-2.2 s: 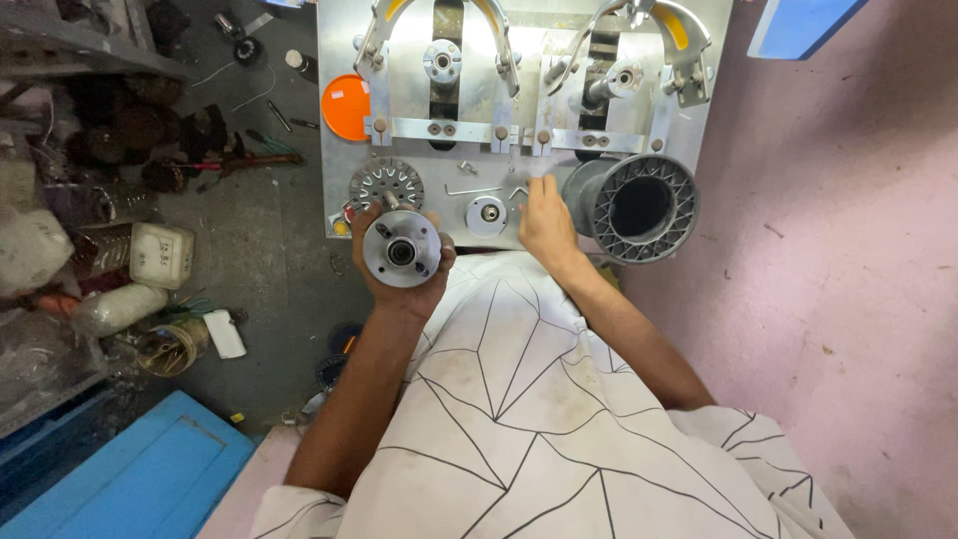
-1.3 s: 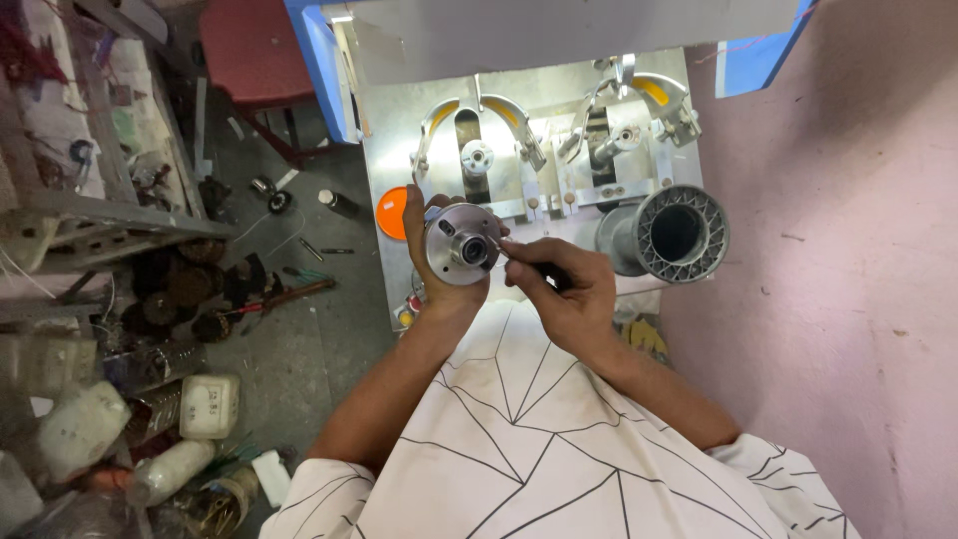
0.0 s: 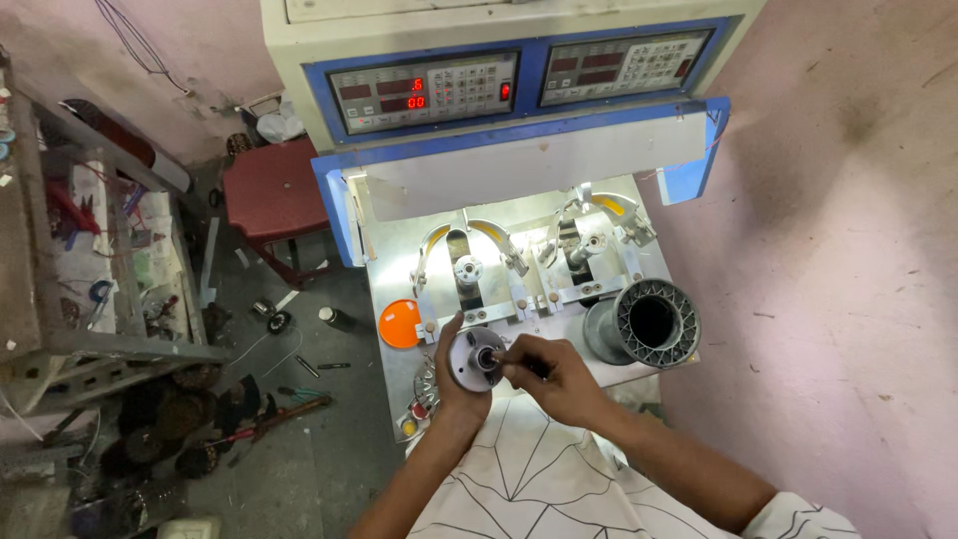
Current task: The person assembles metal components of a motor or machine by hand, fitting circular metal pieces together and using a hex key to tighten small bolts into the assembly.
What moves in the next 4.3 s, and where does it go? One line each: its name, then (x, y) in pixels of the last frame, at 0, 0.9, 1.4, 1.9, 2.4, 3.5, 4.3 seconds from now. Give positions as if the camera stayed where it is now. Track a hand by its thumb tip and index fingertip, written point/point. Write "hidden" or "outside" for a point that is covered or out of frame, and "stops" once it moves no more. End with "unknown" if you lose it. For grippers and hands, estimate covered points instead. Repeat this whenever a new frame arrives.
round flanged metal hub: (477, 359) (471, 353) (474, 347) (469, 355) (486, 388) stops
short hex key: (498, 356) (496, 346) (501, 344) (496, 348) hidden (529, 379) (520, 380)
left hand: (455, 320)/(468, 327) (415, 316)/(456, 333) (420, 324)/(454, 332) (414, 316)/(456, 336) (472, 325)/(485, 348) (477, 335)/(501, 372) (477, 336)/(509, 361)
right hand: (507, 372)/(503, 366) (503, 364)/(511, 366) (507, 362)/(519, 367) (503, 368)/(516, 373) (531, 401)/(502, 394) (516, 406)/(503, 383) (512, 404)/(512, 354)

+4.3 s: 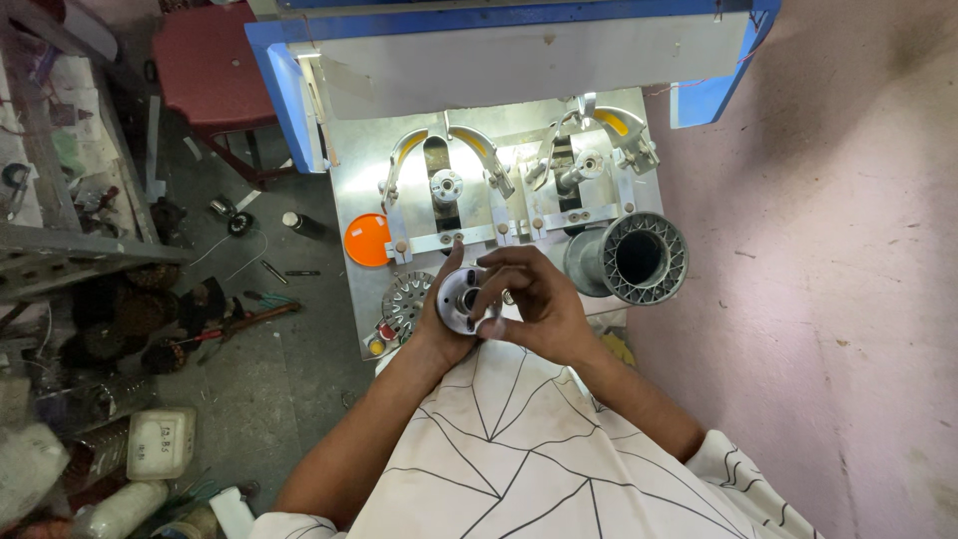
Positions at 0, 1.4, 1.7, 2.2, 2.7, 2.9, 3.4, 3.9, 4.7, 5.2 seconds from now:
round flanged metal hub: (464, 301) (468, 295) (477, 289) (528, 265) (532, 256) (532, 248) stops
small slotted metal block: hidden hidden hidden (460, 275) (431, 286) (416, 272) (421, 275) (407, 287) stops
short hex key: (498, 317) (502, 279) (485, 313) (516, 272) (529, 256) (532, 252) (530, 263) (528, 277) stops
left hand: (452, 246)/(485, 275) (450, 237)/(479, 267) (447, 233)/(477, 268) (442, 222)/(464, 267) (400, 223)/(437, 276) (389, 228)/(419, 256) (387, 245)/(427, 253) (367, 250)/(419, 271) stops
right hand: (485, 326)/(489, 271) (528, 282)/(520, 260) (496, 306)/(482, 273) (532, 275)/(541, 255) (537, 265)/(544, 247) (548, 276)/(550, 266) (547, 278)/(552, 273) (456, 279)/(457, 272) stops

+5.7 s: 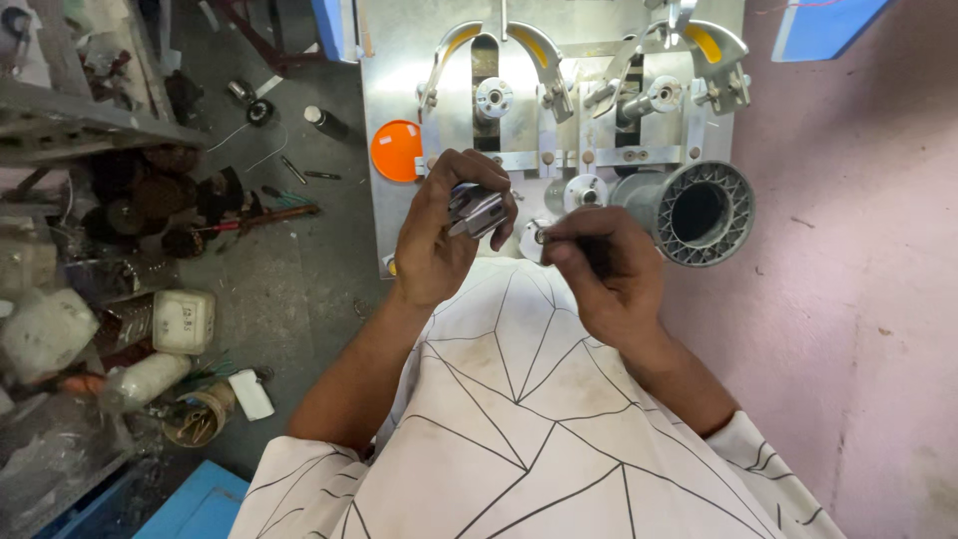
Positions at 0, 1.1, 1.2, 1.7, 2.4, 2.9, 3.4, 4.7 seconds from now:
small slotted metal block: (477, 211) (505, 236) (511, 240) (528, 235) (525, 237) (528, 229) (540, 224) (584, 22)
long hex key: (545, 237) hidden hidden (580, 249) (572, 240) (572, 230) (573, 207) outside
left hand: (440, 185)/(492, 188) (506, 180)/(511, 211) (505, 182)/(520, 220) (499, 164)/(540, 215) (495, 167)/(537, 214) (503, 164)/(543, 205) (520, 168)/(558, 200) outside
right hand: (561, 241)/(568, 227) (537, 246)/(526, 233) (547, 250)/(533, 229) (620, 242)/(638, 233) (597, 245)/(608, 239) (576, 251)/(579, 232) (571, 227)/(574, 213) (662, 3)/outside

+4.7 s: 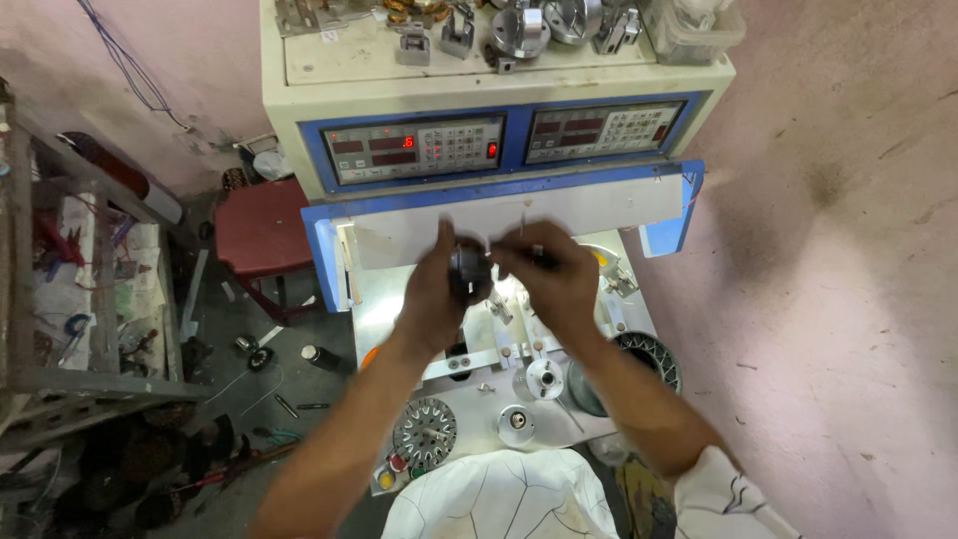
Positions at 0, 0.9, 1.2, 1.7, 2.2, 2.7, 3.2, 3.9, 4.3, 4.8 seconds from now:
small slotted metal block: (469, 271) outside (469, 169) (468, 382) (487, 490) (477, 471) (350, 465) (411, 460) (441, 432) (528, 443)
long hex key: (506, 252) hidden hidden (515, 396) outside (604, 484) (719, 381) (549, 429) (549, 413) (548, 399)
left hand: (438, 223)/(476, 250) outside (425, 99)/(474, 146) (469, 388)/(496, 370) outside/(505, 448) (474, 438)/(497, 454) (322, 433)/(356, 446) (388, 428)/(416, 444) (424, 401)/(449, 422) (520, 416)/(530, 449)
right hand: (499, 258)/(504, 245) outside (533, 148)/(528, 131) (545, 402)/(548, 400) outside (604, 501)/(616, 484) (716, 380)/(713, 374) (553, 445)/(546, 433) (561, 402)/(565, 389) (562, 405)/(558, 395)

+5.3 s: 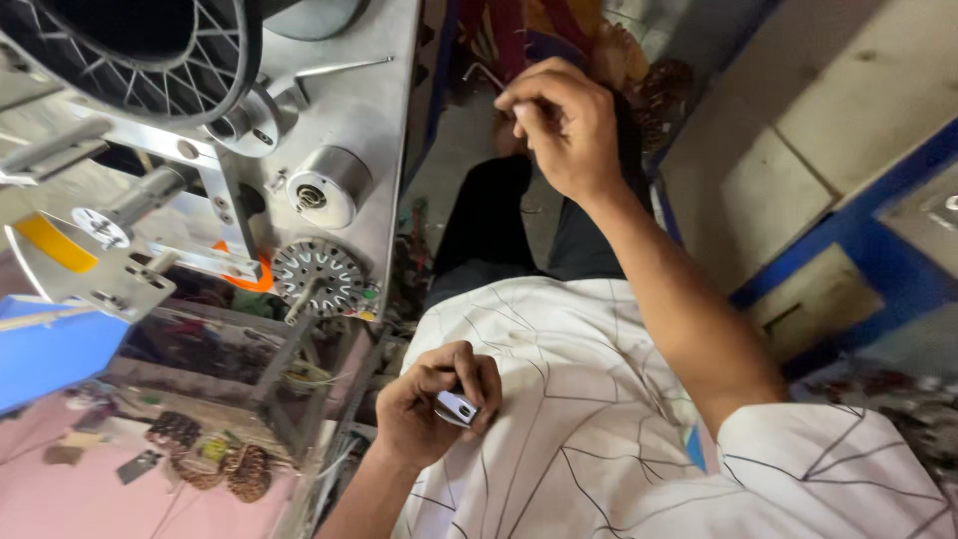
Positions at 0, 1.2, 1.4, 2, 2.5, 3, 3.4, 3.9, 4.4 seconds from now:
small slotted metal block: (455, 407) (444, 458) (446, 461) (473, 497) (492, 533) outside (494, 529) (479, 524) (419, 449)
long hex key: (485, 73) hidden hidden (492, 59) (495, 62) (499, 65) (508, 110) (314, 370) hidden
left hand: (441, 374)/(465, 401) (435, 423)/(458, 446) (431, 425)/(454, 444) (442, 467)/(481, 471) (459, 518)/(493, 509) (458, 523)/(494, 515) (463, 520)/(497, 508) (447, 516)/(479, 503) (395, 443)/(419, 429)
right hand: (518, 103)/(504, 106) outside outside (506, 84)/(514, 72) (480, 55)/(486, 35) (495, 67)/(496, 52) (532, 124)/(534, 109) (370, 386)/(329, 383) (279, 5)/outside

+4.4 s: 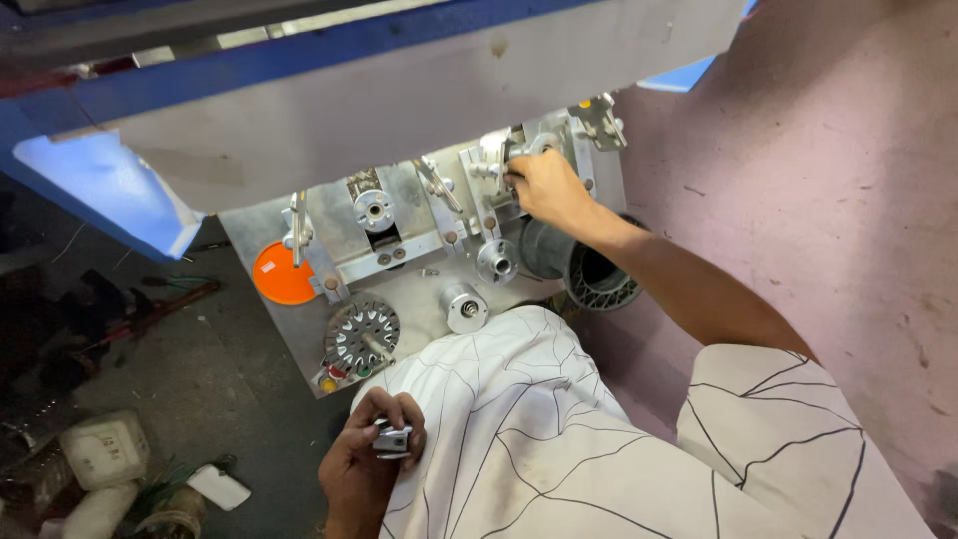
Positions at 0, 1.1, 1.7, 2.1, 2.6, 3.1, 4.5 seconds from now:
small slotted metal block: (392, 440) (398, 444) (414, 471) (406, 486) (401, 482) (424, 474) (415, 502)
left hand: (370, 430)/(394, 424) (375, 431)/(397, 427) (392, 453)/(414, 453) (388, 466)/(409, 467) (384, 464)/(404, 463) (393, 455)/(424, 456) (383, 495)/(406, 470)
right hand: (508, 177)/(512, 177) (519, 168)/(516, 163) (540, 277)/(543, 262) (540, 248)/(542, 226) (542, 258)/(538, 234) (536, 275)/(537, 267) (437, 495)/(438, 486)

